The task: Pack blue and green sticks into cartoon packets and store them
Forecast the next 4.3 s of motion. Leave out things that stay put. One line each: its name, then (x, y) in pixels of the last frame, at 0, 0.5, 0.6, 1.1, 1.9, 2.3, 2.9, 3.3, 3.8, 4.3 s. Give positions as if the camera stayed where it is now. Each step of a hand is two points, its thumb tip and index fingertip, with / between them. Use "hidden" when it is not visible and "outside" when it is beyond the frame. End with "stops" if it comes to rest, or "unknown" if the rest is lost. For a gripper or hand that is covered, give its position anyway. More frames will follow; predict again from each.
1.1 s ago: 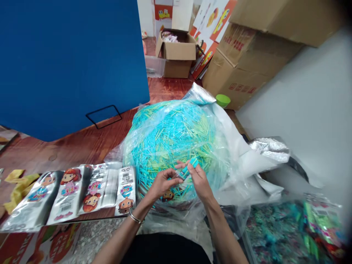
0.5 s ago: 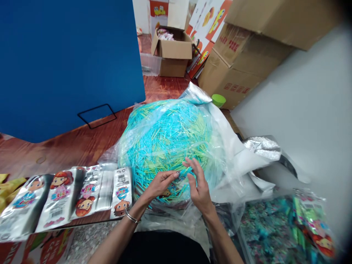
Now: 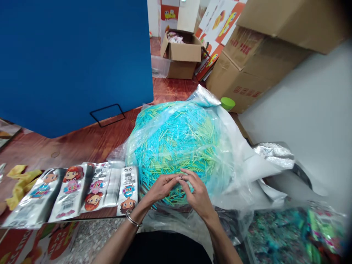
clear cartoon packet: (175, 185) (149, 149) stops
clear cartoon packet: (128, 191) (128, 191) (128, 191) (128, 191) (128, 191) (123, 192) (131, 190) (165, 194) (154, 185) (159, 188)
bunch of blue and green sticks: hidden hidden hidden hidden hidden hidden hidden hidden (191, 175) (183, 178)
left hand: (180, 178)/(186, 178) (148, 134)/(150, 133) (148, 132)/(147, 128) (124, 179)/(115, 174) (122, 178)/(123, 179) (116, 181)/(118, 179) (126, 181)/(128, 181) (162, 179)/(164, 181) (145, 171)/(146, 172) (151, 174)/(151, 175)
right hand: (182, 182)/(177, 178) (193, 176)/(190, 173) (190, 179)/(186, 177) (168, 188)/(176, 182) (166, 183)/(168, 182) (176, 188)/(171, 185) (179, 191)/(171, 184) (182, 191)/(173, 183) (188, 179)/(184, 177) (181, 179)/(179, 177)

